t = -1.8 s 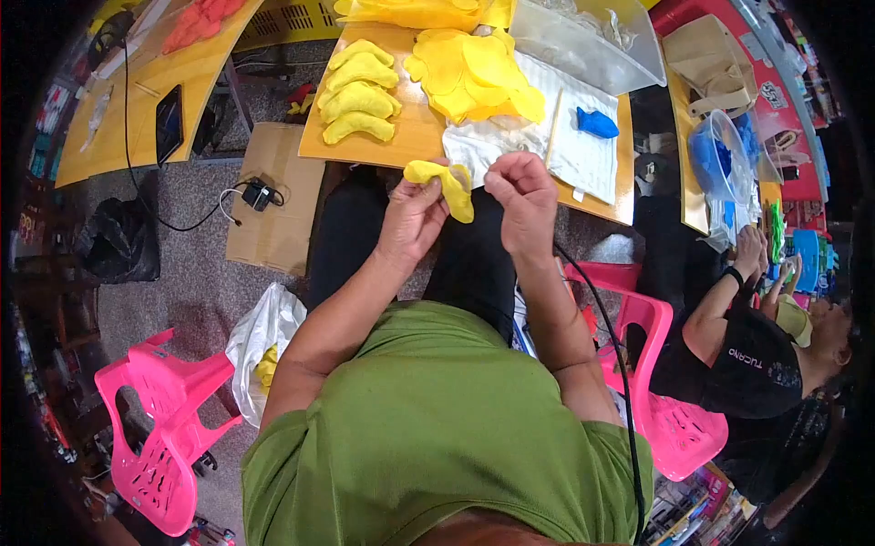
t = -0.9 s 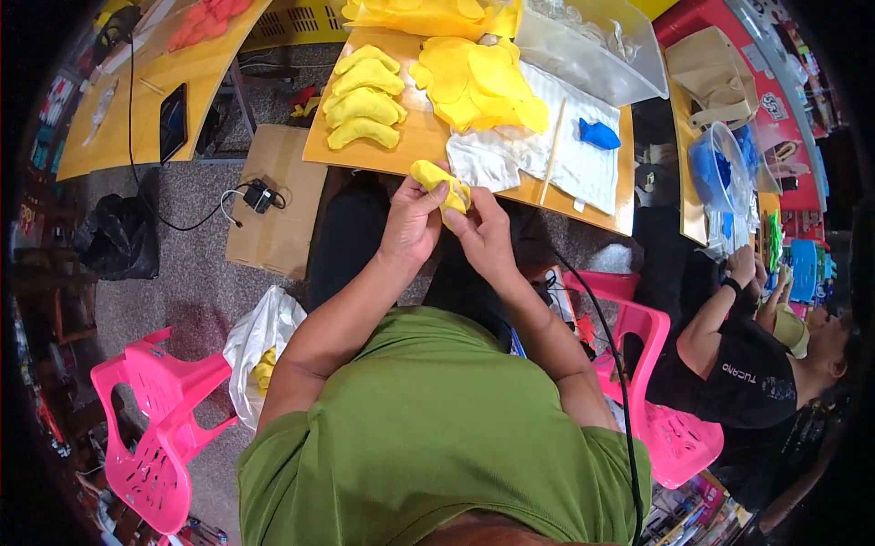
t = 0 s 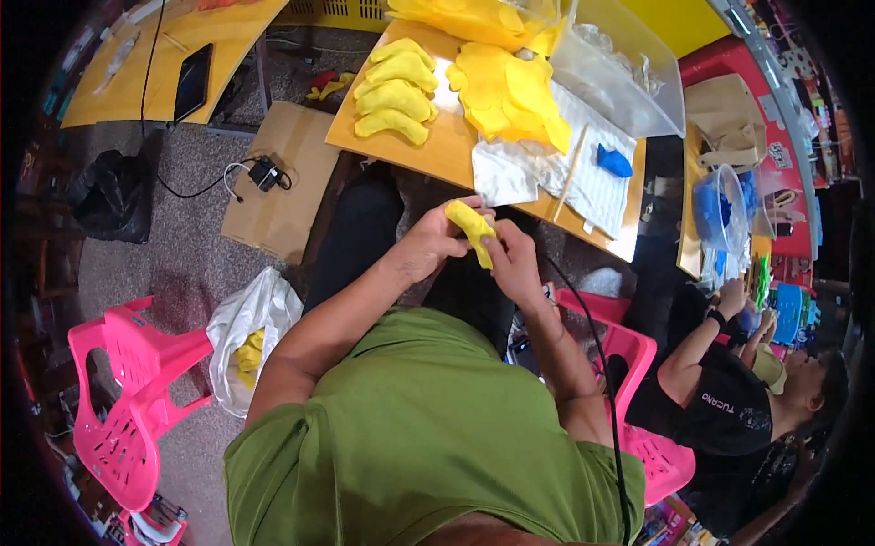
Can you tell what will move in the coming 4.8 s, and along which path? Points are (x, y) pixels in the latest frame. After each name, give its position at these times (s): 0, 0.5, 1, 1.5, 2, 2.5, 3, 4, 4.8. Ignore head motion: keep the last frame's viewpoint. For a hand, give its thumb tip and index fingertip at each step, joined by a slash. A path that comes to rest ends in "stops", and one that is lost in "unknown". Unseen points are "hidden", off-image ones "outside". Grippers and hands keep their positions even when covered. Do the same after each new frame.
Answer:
yellow felt banana piece: (473, 227) (470, 228) (467, 228) (466, 246) (466, 247) (441, 206) (415, 73) stops
yellow felt banana piece: hidden hidden hidden hidden hidden hidden hidden (499, 126) (469, 222)
left hand: (468, 252)/(481, 202) (451, 221)/(459, 202) (451, 227)/(460, 213) (464, 252)/(471, 228) (467, 263)/(459, 247) (443, 203)/(433, 202) (408, 72)/(401, 58) (465, 169)/(456, 167) (462, 233)/(445, 229)
right hand: (485, 238)/(485, 234) (493, 245)/(489, 231) (485, 254)/(490, 238) (489, 251)/(492, 242) (481, 244)/(485, 238) (454, 204)/(455, 193) (493, 149)/(494, 145) (487, 144)/(500, 147) (477, 230)/(479, 232)

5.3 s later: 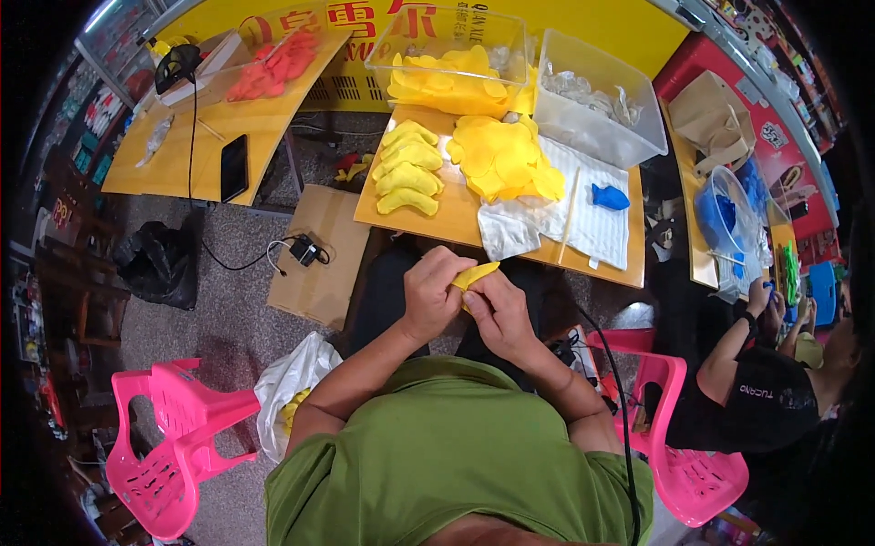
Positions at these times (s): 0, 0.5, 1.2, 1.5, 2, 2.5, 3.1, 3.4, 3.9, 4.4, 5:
yellow felt banana piece: (472, 277) (465, 271) (482, 285) (468, 289) (460, 284) (477, 275) (465, 280) (466, 286) (457, 296) (453, 283) (460, 291)
left hand: (463, 273)/(469, 262) (462, 268)/(472, 252) (477, 276)/(485, 281) (469, 267)/(480, 269) (467, 299)/(472, 284) (449, 293)/(451, 291) (456, 284)/(456, 286) (469, 298)/(458, 285) (450, 292)/(450, 288) (450, 286)/(448, 281) (457, 289)/(468, 267)
right hand: (466, 296)/(471, 288) (473, 284)/(478, 277) (485, 269)/(488, 267) (477, 291)/(483, 278) (478, 292)/(487, 280) (493, 287)/(503, 285) (483, 305)/(488, 302) (478, 306)/(484, 305) (468, 326)/(477, 315) (462, 298)/(469, 291) (459, 314)/(466, 305)

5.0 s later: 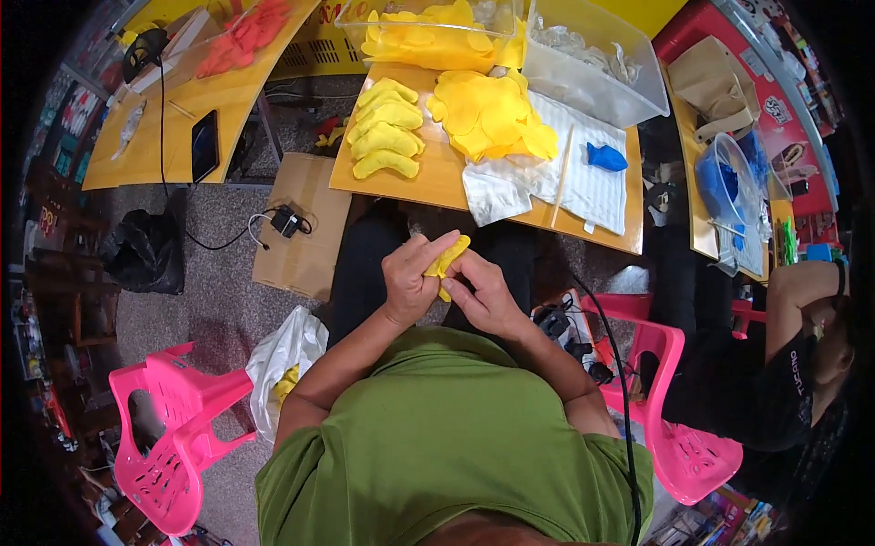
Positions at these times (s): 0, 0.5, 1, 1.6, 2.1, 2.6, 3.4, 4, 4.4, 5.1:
yellow felt banana piece: (446, 259) (442, 265) (444, 267) (447, 263) (441, 269) (437, 284) (435, 279) (444, 272) (433, 267) (391, 254)
left hand: (442, 257)/(453, 233) (444, 269)/(439, 262) (439, 256)/(455, 260) (422, 276)/(424, 281) (441, 277)/(424, 260) (418, 256)/(418, 254) (427, 286)/(422, 282) (430, 287)/(421, 285) (439, 272)/(430, 267) (384, 238)/(383, 224)
right hand: (445, 284)/(452, 275) (457, 260)/(462, 258) (461, 263)/(467, 251) (480, 262)/(483, 259) (476, 269)/(478, 266) (474, 286)/(478, 282) (446, 288)/(457, 274) (459, 273)/(454, 273) (444, 283)/(439, 276) (559, 196)/(566, 187)

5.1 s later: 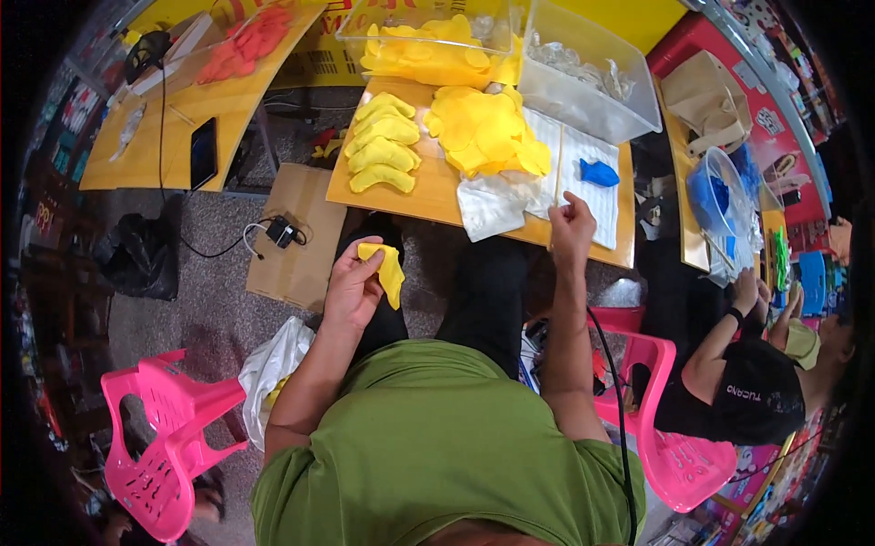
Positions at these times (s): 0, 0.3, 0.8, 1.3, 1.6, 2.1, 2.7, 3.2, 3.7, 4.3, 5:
yellow felt banana piece: (387, 268) (371, 248) (376, 258) (386, 269) (386, 278) (390, 273) stops
wooden stick: (559, 175) (449, 263) (427, 286) (423, 295) (420, 300) (425, 295) (424, 301) stops
left hand: (380, 251)/(379, 238) (362, 238)/(360, 222) (379, 254)/(370, 230) (379, 251)/(387, 237) (381, 252)/(392, 250) (379, 255)/(406, 244) (366, 253)/(382, 239) (368, 255)/(378, 248) (376, 258)/(379, 258) (383, 261)/(381, 260) (397, 260)/(392, 261)
right hand: (552, 211)/(560, 202) (493, 289)/(491, 286) (469, 298)/(466, 297) (454, 302)/(448, 301) (453, 307)/(451, 304) (456, 309)/(453, 308) (452, 313)/(447, 318) (446, 320)/(441, 326) (450, 320)/(445, 325) (447, 322)/(442, 330) (441, 316)/(441, 316)

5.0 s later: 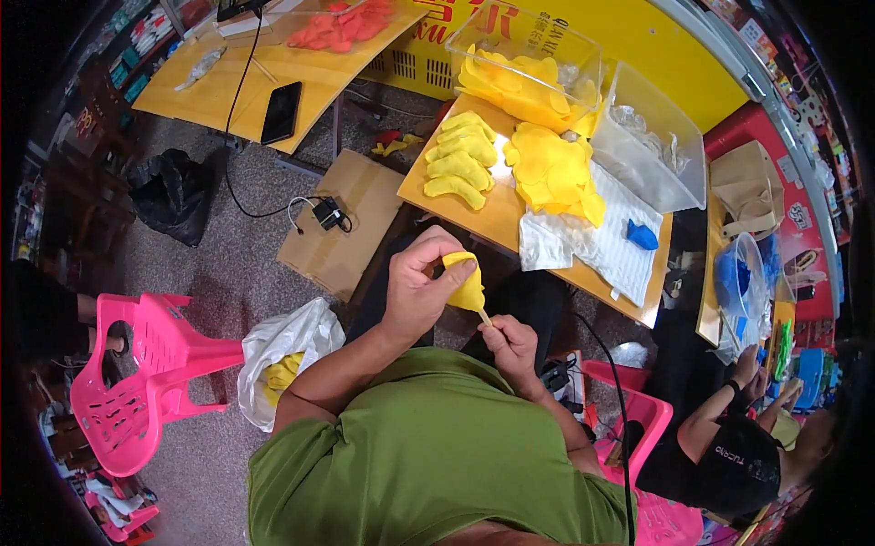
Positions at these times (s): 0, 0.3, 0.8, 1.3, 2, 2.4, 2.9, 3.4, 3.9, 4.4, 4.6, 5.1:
yellow felt banana piece: (465, 281) (470, 284) (473, 290) (472, 279) (484, 275) (482, 280) (473, 280) (468, 274) (474, 279) stops
wooden stick: (483, 314) (484, 317) (489, 323) (496, 310) (508, 306) (498, 309) (493, 304) (485, 310) (490, 309) (486, 314) stops
left hand: (473, 265)/(467, 265) (477, 269)/(471, 267) (471, 272)/(470, 272) (467, 264)/(474, 254) (475, 291)/(463, 218) (496, 269)/(498, 264) (471, 254)/(488, 252) (451, 247)/(478, 255) (462, 253)/(481, 262) (480, 260)/(483, 253) (484, 267)/(482, 264) (483, 263)/(479, 262)
right hand: (481, 330)/(480, 331) (484, 332)/(481, 334) (487, 334)/(483, 335) (503, 334)/(501, 335) (516, 323)/(518, 323) (503, 325)/(497, 327) (498, 324)/(494, 326) (489, 337)/(481, 343) (495, 334)/(486, 342) (489, 332)/(481, 337) stops

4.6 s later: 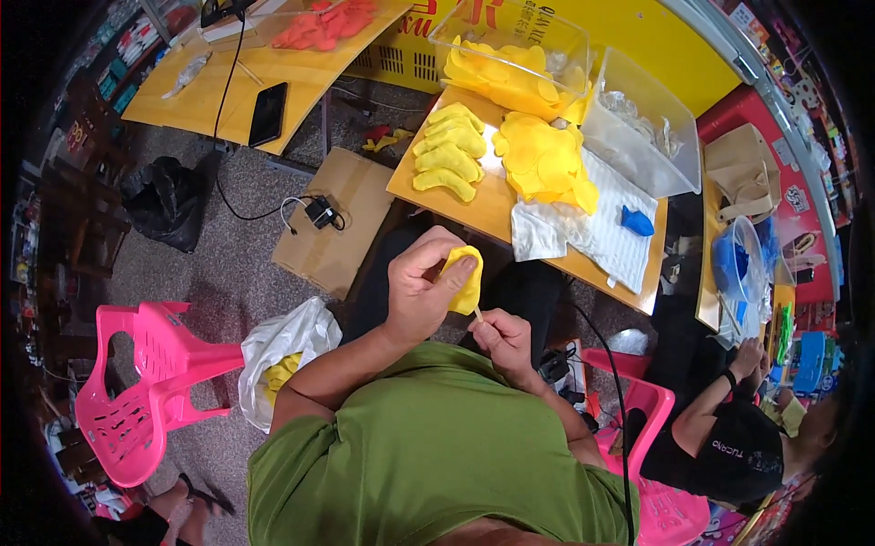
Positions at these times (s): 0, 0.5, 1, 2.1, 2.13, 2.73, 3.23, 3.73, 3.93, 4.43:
yellow felt banana piece: (465, 278) (468, 278) (466, 280) (455, 286) (455, 286) (455, 284) (454, 280) (469, 265) (435, 235) (462, 220)
wooden stick: (477, 313) (481, 313) (479, 315) (473, 319) (473, 319) (469, 317) (471, 309) (483, 304) (470, 288) (608, 217)
left hand: (473, 260)/(471, 257) (472, 256)/(468, 255) (472, 259)/(467, 261) (456, 264)/(464, 262) (449, 262)/(463, 261) (436, 257)/(469, 260) (434, 250)/(463, 249) (466, 255)/(481, 250) (435, 225)/(450, 220) (460, 203)/(466, 212)
right hand: (479, 325)/(473, 329) (480, 328)/(476, 330) (479, 325)/(474, 327) (476, 329)/(467, 333) (476, 329)/(467, 333) (473, 334)/(463, 339) (482, 333)/(471, 340) (485, 322)/(477, 332) (492, 319)/(488, 327) (594, 257)/(603, 242)

